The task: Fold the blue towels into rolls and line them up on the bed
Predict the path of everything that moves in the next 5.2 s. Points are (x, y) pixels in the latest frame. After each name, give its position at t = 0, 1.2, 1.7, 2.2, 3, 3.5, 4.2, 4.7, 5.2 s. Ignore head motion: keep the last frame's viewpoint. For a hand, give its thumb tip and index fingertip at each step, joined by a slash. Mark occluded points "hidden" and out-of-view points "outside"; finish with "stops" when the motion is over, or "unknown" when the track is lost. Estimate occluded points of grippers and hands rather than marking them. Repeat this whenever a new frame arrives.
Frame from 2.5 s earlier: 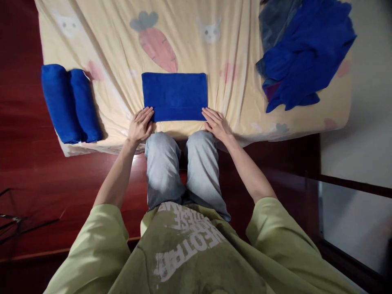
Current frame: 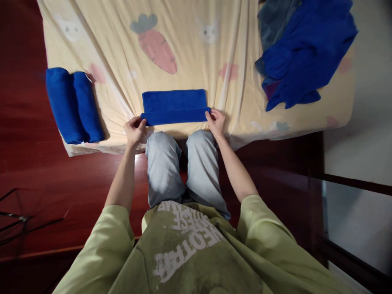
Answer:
blue towel: (175, 108) (175, 108) (175, 111) (175, 111) (175, 116) (177, 116) (172, 109) (106, 110) (99, 109)
left hand: (146, 119)/(144, 119) (151, 123)/(154, 117) (152, 127)/(155, 119) (149, 121)/(148, 119) (145, 114)/(143, 120) (154, 121)/(157, 118) (147, 126)/(152, 121) (116, 145)/(123, 136) (113, 142)/(114, 130)
right hand: (206, 110)/(206, 110) (202, 120)/(196, 113) (208, 122)/(197, 112) (204, 117)/(202, 111) (203, 110)/(204, 115) (203, 115)/(198, 112) (200, 99)/(195, 96) (90, 80)/(88, 76) (115, 118)/(94, 106)

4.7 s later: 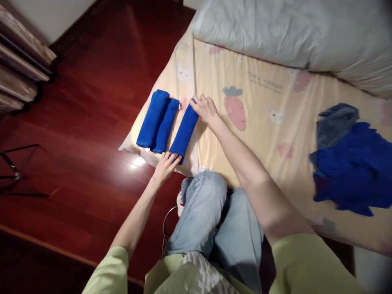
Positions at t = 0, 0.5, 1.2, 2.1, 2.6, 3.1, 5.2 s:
blue towel: (185, 131) (179, 127) (176, 138) stops
blue towel: (355, 169) (355, 169) (355, 169) (355, 169) (366, 166) outside outside
left hand: (174, 161)/(183, 157) (171, 157)/(179, 148) (227, 193)/(224, 175) (230, 182)/(223, 176) (228, 182)/(223, 176) (228, 184)/(224, 179) (224, 185)/(222, 175)
right hand: (189, 107)/(187, 104) (181, 137)/(173, 122) (214, 227)/(210, 220) unknown

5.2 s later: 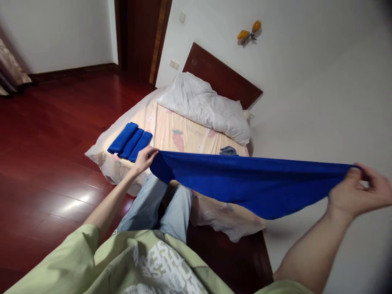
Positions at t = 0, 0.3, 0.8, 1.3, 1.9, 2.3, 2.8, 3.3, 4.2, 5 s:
blue towel: (245, 180) (212, 165) (216, 155) (212, 157) (211, 155) (195, 161) (186, 164) (185, 162) (184, 161) (188, 160)
left hand: (159, 152)/(160, 153) (155, 129)/(157, 125) (157, 107)/(157, 108) (160, 100)/(163, 98) (162, 101)/(159, 97) (161, 118)/(161, 117) (163, 132)/(162, 131) (161, 133)/(161, 131) (174, 141)/(167, 135) (188, 162)/(190, 158)

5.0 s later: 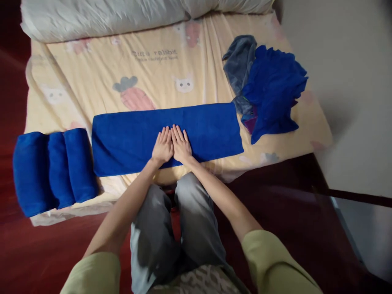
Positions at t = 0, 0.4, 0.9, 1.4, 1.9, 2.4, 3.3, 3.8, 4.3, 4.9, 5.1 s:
blue towel: (168, 136) (168, 138) (169, 139) (174, 139) (169, 142) (171, 141) (174, 145) (176, 143) (172, 142) (168, 147) (168, 147)
left hand: (172, 139)/(171, 126) (156, 143)/(152, 130) (118, 152)/(104, 143) (117, 165)/(103, 156) (103, 187)/(110, 179) (102, 180)/(109, 173) (100, 193)/(111, 183) (119, 144)/(109, 135) (119, 134)/(102, 126) (127, 193)/(129, 179) (150, 199)/(149, 187)
right hand: (169, 139)/(168, 123) (178, 139)/(180, 125) (232, 138)/(237, 127) (233, 139)/(238, 128) (242, 149)/(241, 148) (239, 149)/(239, 150) (249, 144)/(249, 147) (220, 143)/(224, 132) (218, 142)/(224, 131) (219, 163)/(220, 156) (185, 174)/(185, 174)

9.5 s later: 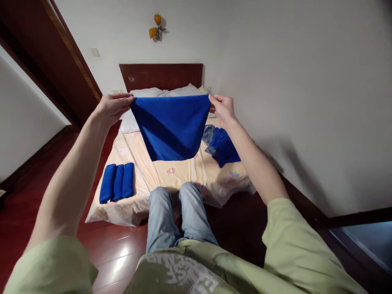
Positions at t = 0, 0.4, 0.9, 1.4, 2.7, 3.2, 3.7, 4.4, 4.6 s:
blue towel: (171, 125) (172, 132) (169, 154) (168, 128) (172, 166) stops
left hand: (136, 99)/(133, 96) (131, 113)/(128, 109) (140, 133)/(136, 133) (143, 125)/(139, 124) (158, 186)/(157, 187) (158, 183)/(157, 186) (158, 171)/(155, 178) (153, 156)/(152, 156) (152, 156)/(152, 156)
right hand: (208, 91)/(206, 102) (215, 100)/(210, 115) (195, 125)/(195, 130) (190, 123)/(190, 127) (191, 176)/(193, 177) (193, 174)/(194, 176) (191, 173)/(197, 178) (192, 175)/(194, 178) (192, 175)/(194, 178)

